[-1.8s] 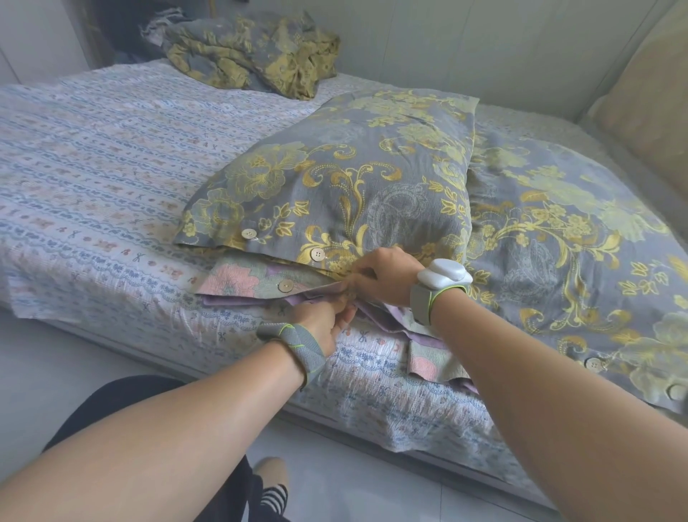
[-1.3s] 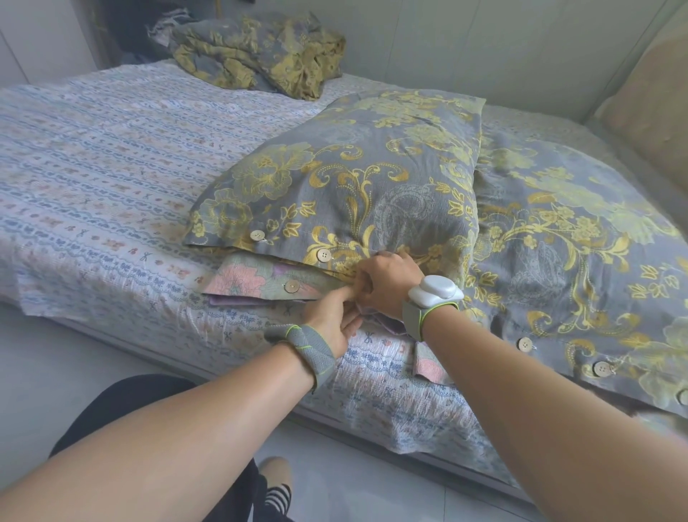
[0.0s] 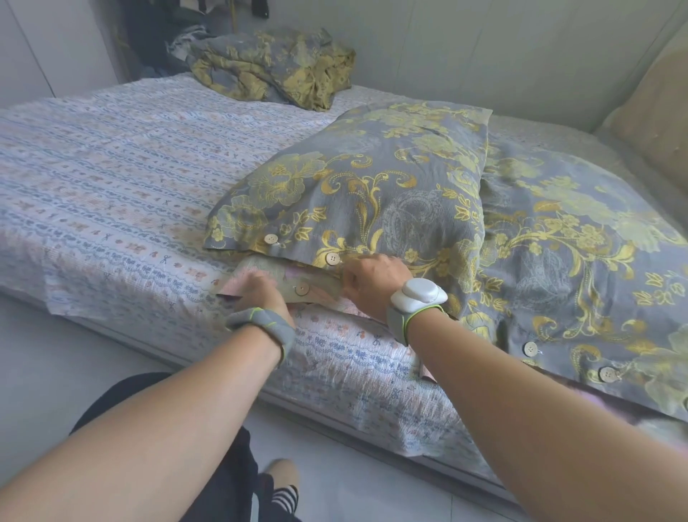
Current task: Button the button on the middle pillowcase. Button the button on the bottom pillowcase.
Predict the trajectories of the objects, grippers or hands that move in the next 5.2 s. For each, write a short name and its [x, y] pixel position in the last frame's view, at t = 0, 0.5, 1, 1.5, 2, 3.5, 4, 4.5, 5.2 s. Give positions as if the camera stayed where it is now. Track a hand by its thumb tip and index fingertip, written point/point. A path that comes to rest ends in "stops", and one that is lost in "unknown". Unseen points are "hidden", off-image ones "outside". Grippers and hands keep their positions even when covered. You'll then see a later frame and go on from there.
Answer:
pink and green floral pillowcase: [306, 287] [321, 289] [337, 296] [341, 297] [338, 296] stops
left hand: [260, 272]/[275, 289] [277, 288]/[278, 294] [400, 329]/[407, 335] [398, 327]/[424, 315] [414, 312]/[422, 314] [435, 307]/[432, 308] [445, 300]/[429, 315] [429, 309]/[428, 307] [425, 299]/[421, 300]
right hand: [346, 282]/[351, 286] [362, 280]/[355, 282] [427, 307]/[423, 311] [451, 330]/[451, 339] [419, 333]/[405, 335] [427, 323]/[431, 328] [435, 329]/[436, 328] [435, 320]/[425, 325] [425, 333]/[416, 340]

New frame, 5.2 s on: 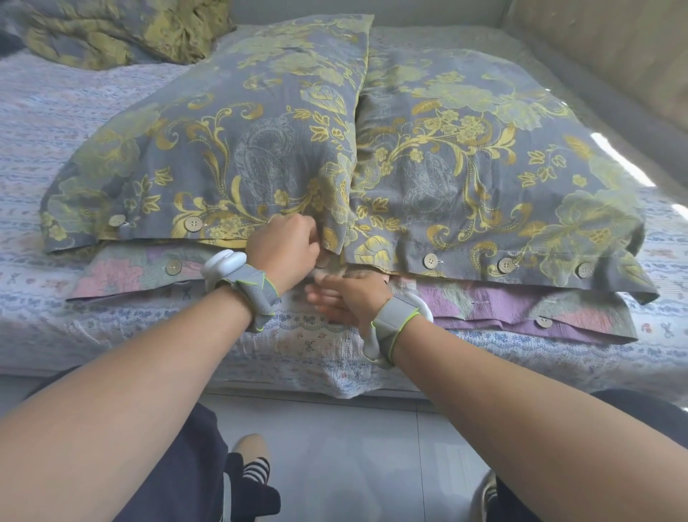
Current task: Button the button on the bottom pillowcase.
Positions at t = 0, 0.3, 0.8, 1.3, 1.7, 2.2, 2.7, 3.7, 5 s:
pink and green floral pillowcase: [190, 264] [211, 262] stops
pink and green floral pillowcase: [480, 305] [480, 305] [477, 323] [549, 318] [481, 337] [476, 327] [475, 322] [478, 320] [471, 326]
left hand: [312, 241]/[309, 243] [333, 217]/[336, 213] [384, 288]/[373, 294] [379, 313]/[386, 327] [373, 297]/[371, 284] [395, 306]/[396, 316] [390, 298]/[392, 301] [410, 298]/[403, 299] [401, 293]/[398, 296]
right hand: [318, 277]/[313, 286] [346, 276]/[343, 286] [407, 259]/[405, 267] [386, 290]/[360, 274] [395, 302]/[394, 279] [420, 270]/[411, 274] [420, 271]/[416, 271] [410, 267]/[413, 271] [413, 294]/[409, 289]

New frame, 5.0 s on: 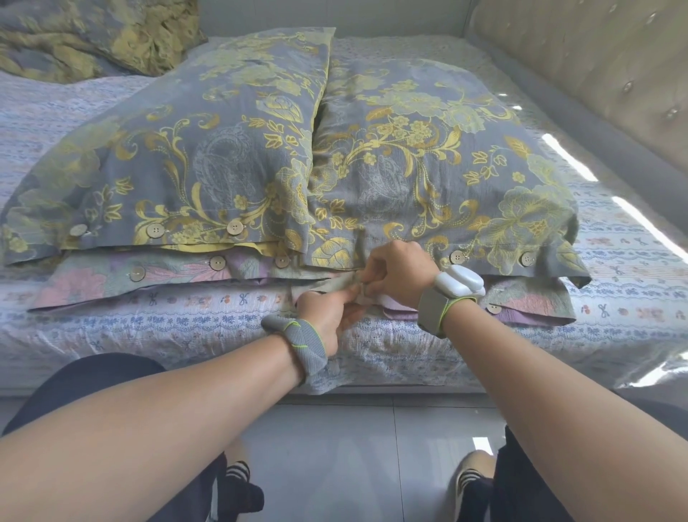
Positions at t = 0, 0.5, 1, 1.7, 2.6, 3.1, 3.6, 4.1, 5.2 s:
pink and green floral pillowcase: [406, 310] [417, 313] [426, 311] [439, 301] [444, 286] stops
left hand: [359, 288]/[358, 292] [341, 281]/[342, 293] [290, 300]/[285, 303] [433, 317]/[428, 293] [440, 266]/[440, 275] [431, 277]/[443, 276] [424, 271]/[433, 275] [432, 276]/[431, 283] [436, 265]/[435, 273]
right hand: [370, 288]/[366, 284] [371, 289]/[375, 292] [399, 281]/[396, 285] [463, 290]/[457, 287] [431, 300]/[428, 299] [426, 294]/[425, 298] [431, 294]/[425, 294] [440, 293]/[431, 296] [448, 262]/[431, 278]

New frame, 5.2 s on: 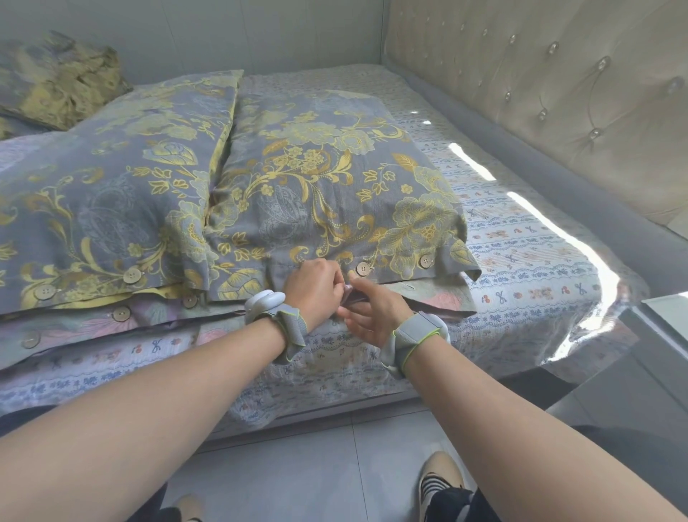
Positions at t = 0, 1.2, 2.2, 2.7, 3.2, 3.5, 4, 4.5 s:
pink and green floral pillowcase: [348, 299] [348, 302] [345, 300] [371, 299] [304, 313] stops
left hand: [339, 281]/[340, 288] [340, 294]/[338, 290] [331, 298]/[337, 285] [360, 305]/[362, 285] [400, 283]/[404, 284] [402, 280]/[404, 285] [400, 278]/[404, 284] [408, 276]/[408, 280]
right hand: [347, 276]/[338, 293] [350, 296]/[351, 302] [349, 294]/[355, 302] [409, 284]/[404, 297] [409, 306]/[406, 297] [398, 300]/[401, 302] [406, 295]/[405, 299] [414, 308]/[416, 301]

